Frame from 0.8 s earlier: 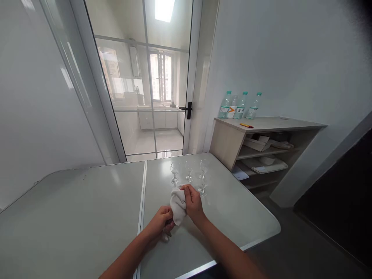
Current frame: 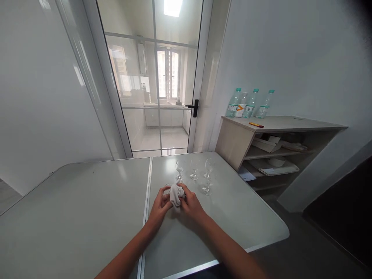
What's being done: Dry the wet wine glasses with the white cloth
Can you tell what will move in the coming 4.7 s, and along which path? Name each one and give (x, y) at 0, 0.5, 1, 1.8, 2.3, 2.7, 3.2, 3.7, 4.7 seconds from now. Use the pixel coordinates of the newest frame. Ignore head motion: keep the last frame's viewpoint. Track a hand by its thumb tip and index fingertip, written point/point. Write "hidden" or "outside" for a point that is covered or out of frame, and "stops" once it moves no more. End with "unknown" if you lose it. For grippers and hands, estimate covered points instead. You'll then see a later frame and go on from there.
white cloth: (176, 195) (176, 200) (174, 197) (181, 195) (178, 200) (185, 193) hidden hidden hidden
clear wine glass: (173, 198) (170, 197) (169, 195) (166, 196) (166, 195) (162, 191) (167, 191) (182, 183) (189, 182)
left hand: (175, 199)/(171, 188) (173, 199)/(171, 189) (168, 192)/(166, 185) (169, 202)/(164, 187) (168, 200)/(164, 187) (167, 194)/(161, 184) (170, 191)/(166, 182) (178, 171)/(179, 169) (188, 172)/(199, 165)
right hand: (180, 200)/(175, 188) (179, 203)/(173, 197) (177, 202)/(173, 196) (183, 189)/(179, 186) (178, 194)/(178, 197) (185, 198)/(180, 194) (177, 219)/(169, 206) (185, 209)/(181, 200) (196, 204)/(189, 196)

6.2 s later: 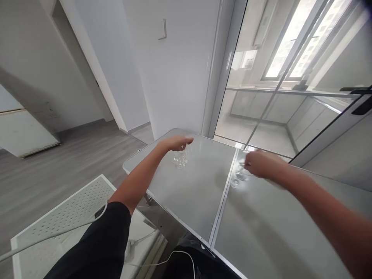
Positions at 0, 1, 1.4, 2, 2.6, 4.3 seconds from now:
white cloth: hidden hidden hidden (277, 197) (287, 203) (299, 201)
clear wine glass: (239, 172) (196, 164) (196, 166) (194, 165) (220, 167) (278, 193)
left hand: (179, 150)/(188, 147) (184, 152)/(194, 147) (183, 146)/(186, 138) (201, 178)/(192, 171) (228, 171)/(220, 171) (265, 199)/(271, 185)
right hand: (250, 166)/(251, 170) (200, 160)/(197, 159) (201, 145)/(201, 146) (289, 191)/(298, 199) (312, 187)/(321, 199) (310, 224)/(290, 204)

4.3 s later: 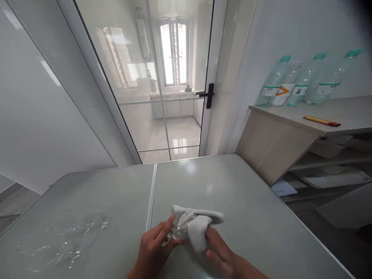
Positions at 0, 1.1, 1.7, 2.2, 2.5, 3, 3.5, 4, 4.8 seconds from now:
white cloth: (196, 224) (215, 223) (194, 232) (197, 238) (192, 233) (196, 234) (201, 245) (198, 238) (200, 248)
clear wine glass: (180, 229) (188, 228) (187, 240) (191, 250) (188, 241) (190, 250) (194, 247) (191, 240) (194, 254)
left hand: (178, 237)/(176, 217) (184, 240)/(180, 221) (187, 247)/(187, 227) (194, 258)/(197, 248) (187, 244)/(188, 226) (190, 255)/(192, 261) (189, 248)/(191, 229) (185, 243)/(185, 224) (192, 258)/(189, 262)
right hand: (206, 256)/(193, 231) (211, 231)/(213, 211) (198, 245)/(191, 210) (210, 255)/(195, 239) (198, 235)/(187, 219) (200, 274)/(188, 249) (199, 227)/(189, 226) (205, 233)/(186, 214) (219, 252)/(188, 245)

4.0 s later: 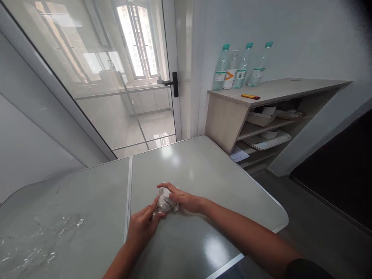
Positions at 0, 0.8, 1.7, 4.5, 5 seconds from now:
white cloth: (167, 201) (172, 210) (168, 200) hidden hidden
clear wine glass: (163, 205) (166, 214) (165, 212) hidden hidden
left hand: (161, 211)/(160, 197) (166, 218)/(166, 223) (165, 212)/(167, 217) unknown
right hand: (170, 194)/(157, 187) (188, 209)/(162, 210) (173, 217)/(156, 205) unknown

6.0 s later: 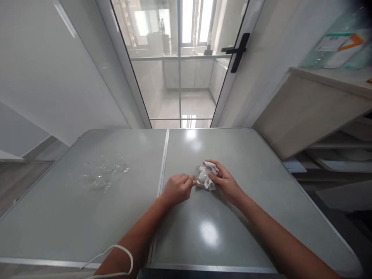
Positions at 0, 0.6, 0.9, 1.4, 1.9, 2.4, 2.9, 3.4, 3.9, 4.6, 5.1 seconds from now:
white cloth: (208, 176) (208, 177) (211, 180) (212, 178) (209, 181) (209, 176) (210, 174) (210, 179) (211, 178) (211, 183) (212, 178)
right hand: (209, 174)/(206, 162) (208, 179)/(202, 165) (211, 180)/(204, 167) (209, 180)/(202, 170) (208, 182)/(203, 170) (211, 169)/(205, 160) (212, 175)/(207, 162) (209, 173)/(203, 166) (210, 174)/(205, 164) (208, 175)/(203, 170) (217, 177)/(208, 161)

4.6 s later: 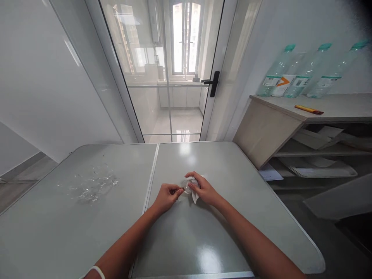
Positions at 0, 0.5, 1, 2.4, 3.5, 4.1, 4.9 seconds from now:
white cloth: (192, 190) (192, 185) (191, 183) (200, 173) (193, 184) (193, 181) (186, 177)
clear wine glass: (187, 187) (185, 184) (184, 184) (186, 182) (187, 190) (192, 193) (183, 190)
left hand: (183, 189)/(182, 197) (181, 187)/(181, 194) (181, 188)/(182, 190) (178, 187)/(180, 187) (180, 187)/(180, 198) (184, 197)/(182, 205) (181, 187)/(179, 196)
right hand: (189, 183)/(186, 179) (196, 183)/(189, 170) (190, 184)/(190, 175) (200, 179)/(198, 174) (196, 191)/(187, 180) (201, 193)/(195, 177) (190, 192)/(178, 184)

